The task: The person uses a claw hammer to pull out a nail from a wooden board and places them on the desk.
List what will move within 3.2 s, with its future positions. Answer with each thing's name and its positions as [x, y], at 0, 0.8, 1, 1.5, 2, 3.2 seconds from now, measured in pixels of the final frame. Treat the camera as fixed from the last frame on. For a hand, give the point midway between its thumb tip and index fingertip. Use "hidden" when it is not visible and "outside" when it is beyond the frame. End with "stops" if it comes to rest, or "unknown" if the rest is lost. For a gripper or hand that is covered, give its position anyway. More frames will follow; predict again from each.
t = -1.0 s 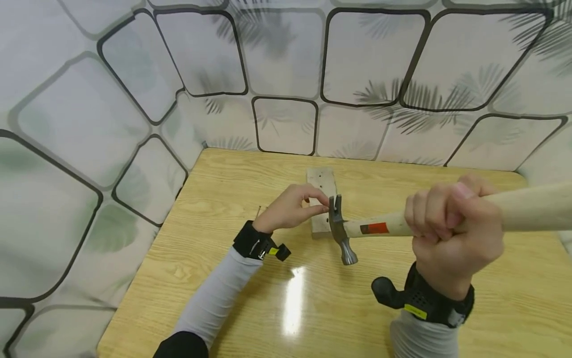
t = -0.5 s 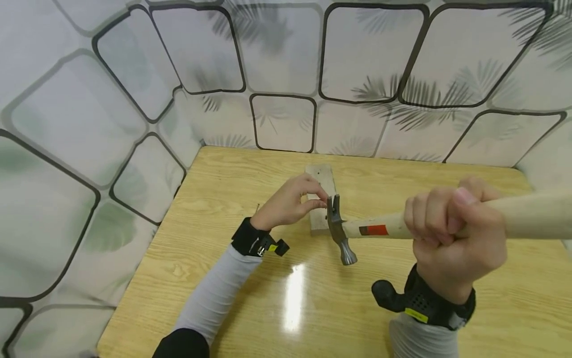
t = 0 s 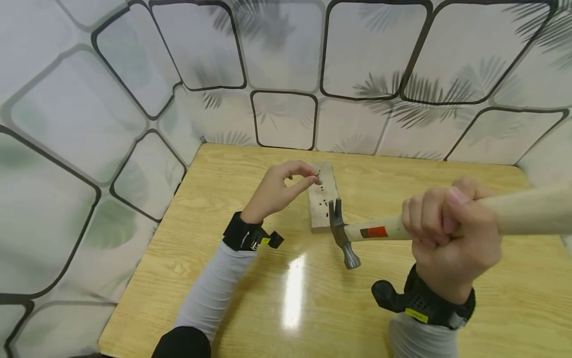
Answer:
claw hammer with wooden handle: [402, 227] [424, 237] [426, 235] [442, 233] [456, 245] [440, 215]
small metal nail: [318, 180] [272, 207] stops
left hand: [316, 180] [269, 211] [269, 212] [269, 204] [272, 192] [272, 191]
right hand: [452, 211] [458, 212] [459, 210] [478, 200] [475, 197] [435, 165]

